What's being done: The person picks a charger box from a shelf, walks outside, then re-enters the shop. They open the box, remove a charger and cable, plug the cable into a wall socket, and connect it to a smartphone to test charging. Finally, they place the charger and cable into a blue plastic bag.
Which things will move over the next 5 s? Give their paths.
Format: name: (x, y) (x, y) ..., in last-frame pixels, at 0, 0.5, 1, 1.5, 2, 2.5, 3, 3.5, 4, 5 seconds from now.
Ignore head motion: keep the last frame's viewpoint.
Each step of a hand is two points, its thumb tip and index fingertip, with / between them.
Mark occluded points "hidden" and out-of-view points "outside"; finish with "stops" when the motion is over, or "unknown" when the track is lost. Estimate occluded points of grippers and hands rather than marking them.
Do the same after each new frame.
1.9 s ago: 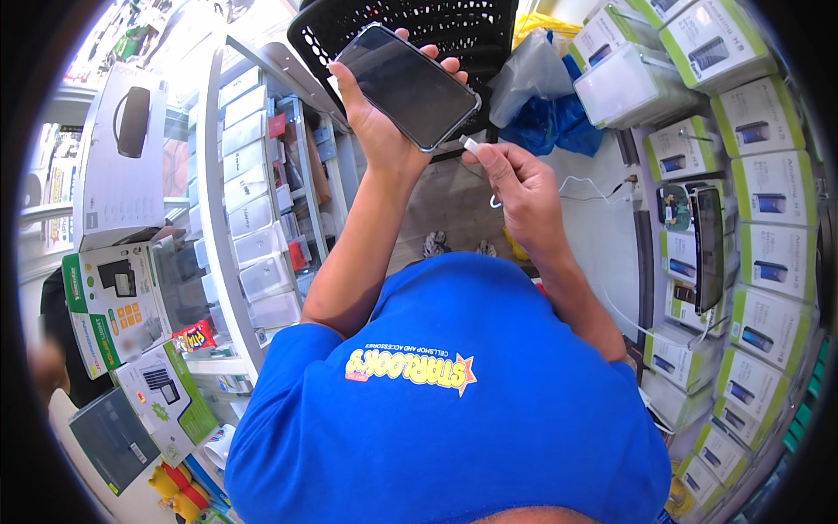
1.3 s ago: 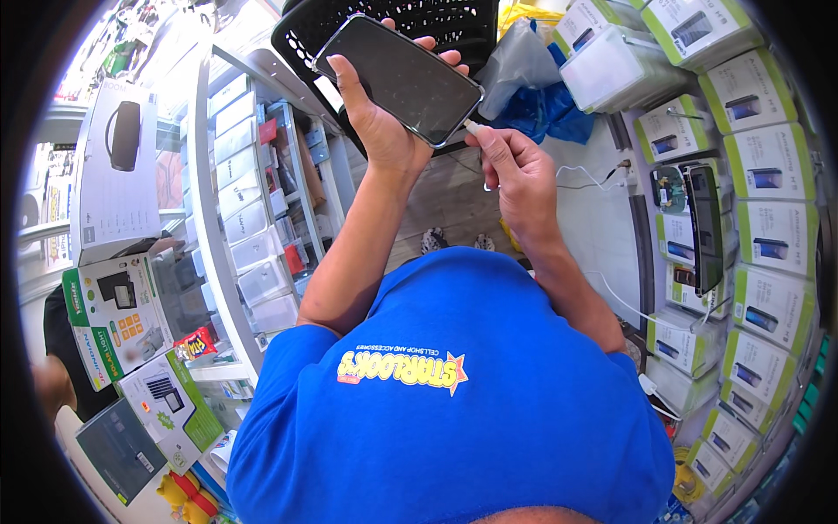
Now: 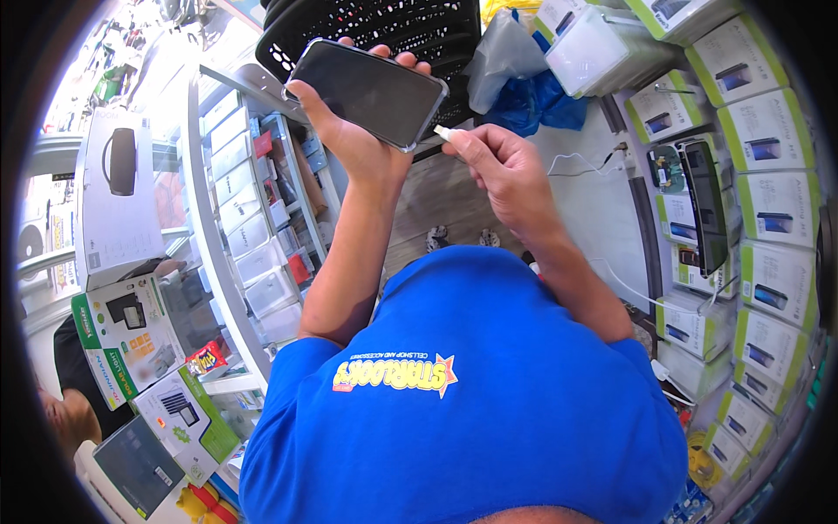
black smartphone in clear case: (367, 94) (364, 78) (440, 60) (475, 45) (493, 54) (505, 52) (475, 46) (448, 47) (430, 61) (435, 62)
white charger with cable: (557, 162) (481, 166) (488, 176) (504, 174) (548, 155) (555, 161) (546, 159) (497, 154) (494, 155) (596, 159)
left hand: (281, 95)/(346, 44) (291, 78)/(359, 32) (365, 47)/(459, 22) (380, 37)/(485, 9) (414, 41)/(492, 5) (429, 38)/outside (404, 32)/(483, 2) (363, 30)/(442, 3) (332, 36)/outside (319, 65)/outside
right hand: (455, 139)/(446, 153) (496, 146)/(476, 143) (516, 166)/(502, 154) (549, 161)/(537, 148) (553, 165)/(545, 154) (558, 170)/(552, 160) (550, 165)/(545, 154) (538, 155)/(528, 147) (524, 136)/(511, 143) (511, 145)/(500, 152)

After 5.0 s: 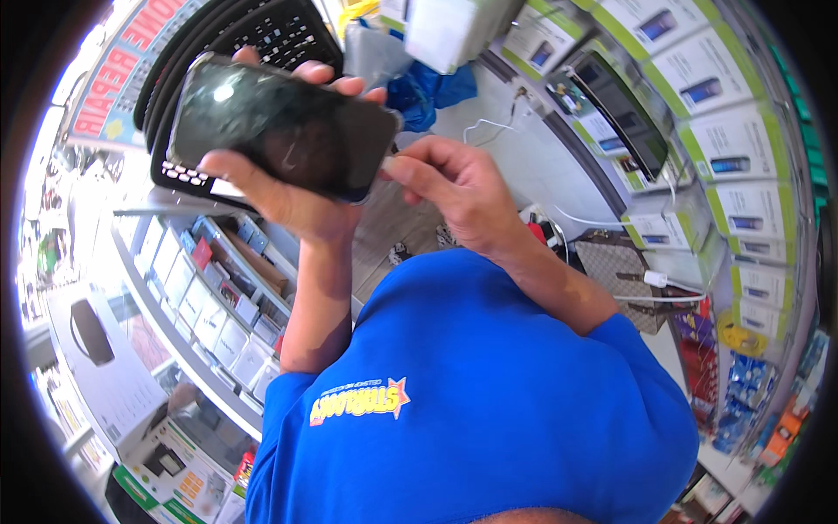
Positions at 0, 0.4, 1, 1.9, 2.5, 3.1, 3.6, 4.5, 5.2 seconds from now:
black smartphone in clear case: (285, 128) (292, 127) (293, 148) (396, 129) (423, 123) (500, 65) (504, 63) (413, 40) (345, 180)
white charger with cable: (482, 131) (422, 183) (387, 201) (434, 214) (441, 217) (455, 170) (457, 169) hidden (470, 177)
left hand: (191, 190)/(247, 60) (198, 173)/(277, 71) (216, 162)/(310, 88) (248, 192)/(302, 155) (271, 211)/(317, 182) (294, 201)/(331, 176) (420, 205)/(411, 133) (513, 119)/(471, 5) (284, 178)/(323, 138)
right hand: (392, 164)/(389, 174) (422, 152)/(407, 152) (418, 155)/(402, 161) (433, 100)/(367, 129) (474, 93)/(388, 120) (583, 70)/(452, 56) (591, 77)/(456, 52) (352, 104)/(314, 135) (363, 133)/(318, 181)

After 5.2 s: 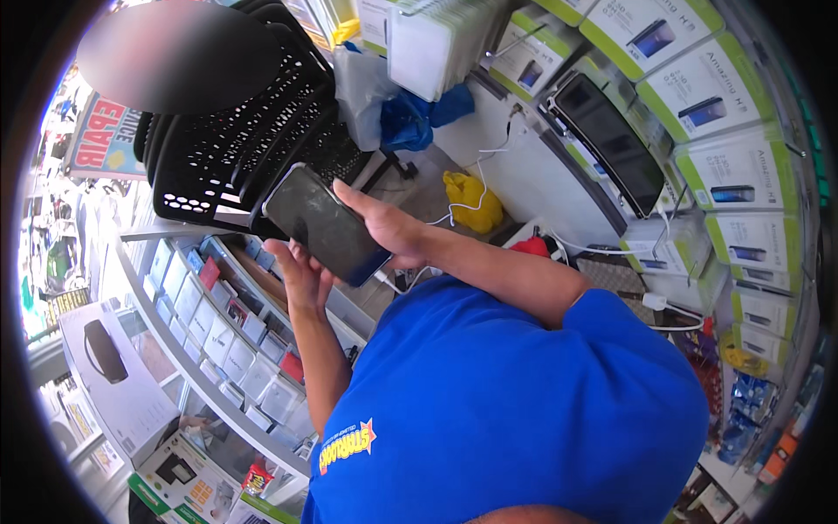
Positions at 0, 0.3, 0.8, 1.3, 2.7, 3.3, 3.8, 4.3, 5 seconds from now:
black smartphone in clear case: (327, 224) (299, 243) (267, 282) (166, 392) (202, 515) (109, 476) (113, 436) (127, 501) hidden
white charger with cable: (452, 212) (424, 216) (426, 232) (279, 332) (250, 448) (204, 393) (177, 366) (177, 421) (278, 371)
left hand: (267, 232)/(305, 180) (241, 248)/(290, 193) (222, 283)/(258, 230) (153, 377)/(151, 309) outside/(169, 486) unknown
right hand: (340, 177)/(303, 224) (505, 134)/(492, 142) (506, 145)/(496, 149) (263, 315)/(271, 317) (216, 450)/(240, 439) (158, 387)/(178, 382) (153, 380)/(174, 374) (103, 437)/(118, 451) (271, 381)/(260, 378)

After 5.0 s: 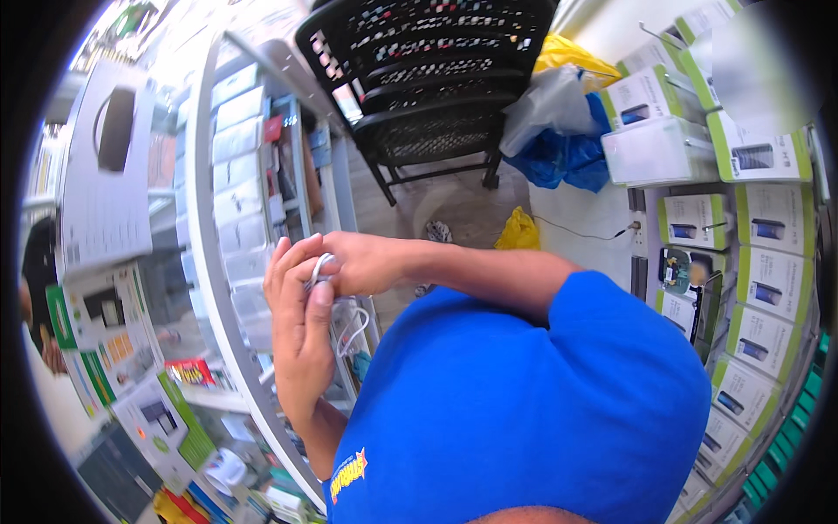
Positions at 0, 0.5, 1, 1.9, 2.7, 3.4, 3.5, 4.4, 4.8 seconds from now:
white charger with cable: (338, 304) (529, 236) (531, 312) (535, 301) (537, 292) (486, 186) (428, 182) (113, 243) (147, 218)
blue plastic bag: hidden hidden (552, 167) (545, 162) (554, 157) (427, 159) (405, 183) (138, 307) (145, 292)
left hand: (329, 288)/(328, 267) (490, 159)/(489, 172) (576, 167)/(579, 180) (564, 169)/(562, 176) (542, 156)/(542, 161) (406, 159)/(408, 156) (388, 170)/(390, 168) (191, 357)/(167, 348) (154, 347)/(157, 329)
right hand: (314, 304)/(296, 290) (525, 216)/(516, 210) (544, 293)/(539, 307) (545, 280)/(544, 298) (548, 267)/(546, 287) (464, 186)/(462, 159) (407, 189)/(400, 157) (73, 256)/(90, 251) (115, 241)/(134, 229)

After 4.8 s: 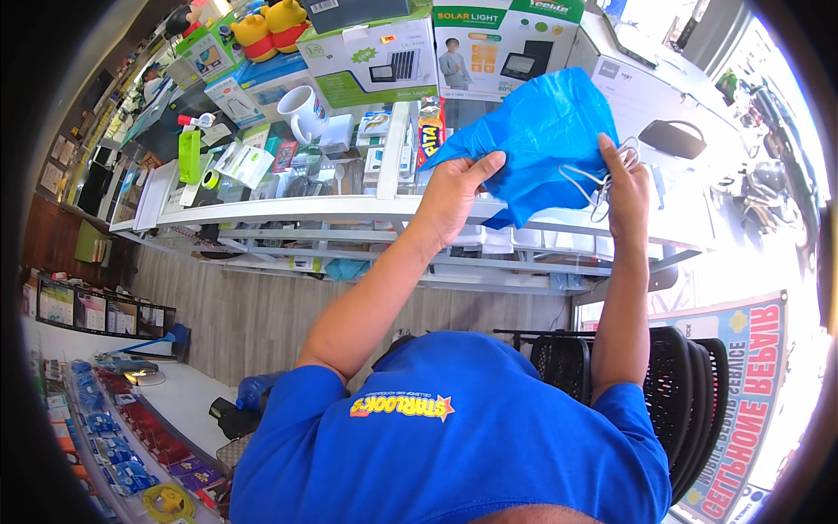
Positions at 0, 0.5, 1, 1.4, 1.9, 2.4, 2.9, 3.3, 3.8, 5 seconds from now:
white charger with cable: (602, 181) (434, 232) (382, 257) (305, 248) (307, 240) hidden hidden hidden hidden hidden
blue plastic bag: (540, 144) (400, 215) (292, 250) (259, 272) (239, 287) (246, 252) (236, 303) (211, 324) (172, 282) (185, 272)
white and green charger box: (244, 162) (244, 162) (244, 162) (244, 162) (244, 162) (244, 162) (244, 162) (249, 157) (188, 234) (195, 272)
left hand: (497, 149)/(504, 147) (395, 183)/(413, 182) (241, 228)/(241, 223) (210, 277)/(212, 260) (200, 282)/(196, 273) (222, 302)/(212, 279) (213, 303)/(215, 288) (205, 301)/(203, 297) (151, 257)/(146, 259) (151, 268)/(150, 264)
right hand: (600, 137)/(596, 154) (402, 209)/(411, 204) (365, 255)/(375, 246) (289, 238)/(292, 226) (282, 240)/(281, 236) (237, 236)/(238, 245) (240, 307)/(257, 306) (256, 190)/(271, 138) (184, 275)/(178, 224) (215, 277)/(212, 253)

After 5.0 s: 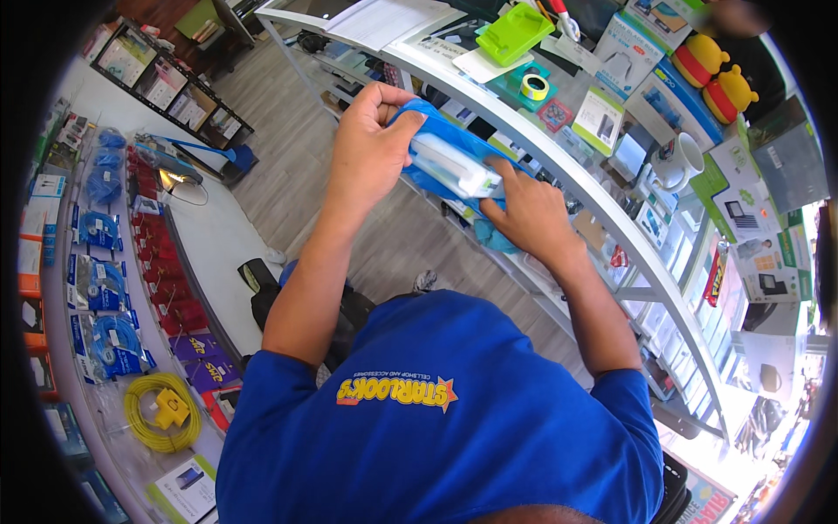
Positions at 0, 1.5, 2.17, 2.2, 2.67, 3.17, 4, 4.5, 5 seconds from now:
blue plastic bag: (452, 160) (355, 94) (400, 191) (403, 188) (411, 136) (630, 224) (717, 268) (732, 291) (706, 278)
lime green plastic tray: (515, 34) (357, 127) hidden hidden hidden hidden hidden hidden hidden
left hand: (424, 115)/(418, 106) (342, 70)/(349, 75) (401, 140)/(395, 138) (408, 143)/(402, 141) (355, 55)/(349, 76) (788, 300)/(773, 294) (409, 142)/(419, 145) (283, 140)/(290, 142) (275, 144)/(279, 145)
right hand: (487, 201)/(497, 168) (358, 152)/(363, 142) (385, 187)/(404, 189) (387, 186)/(402, 187) (469, 206)/(485, 165) (641, 278)/(648, 269) (746, 283)/(736, 287) (751, 286)/(758, 312) (688, 275)/(693, 284)

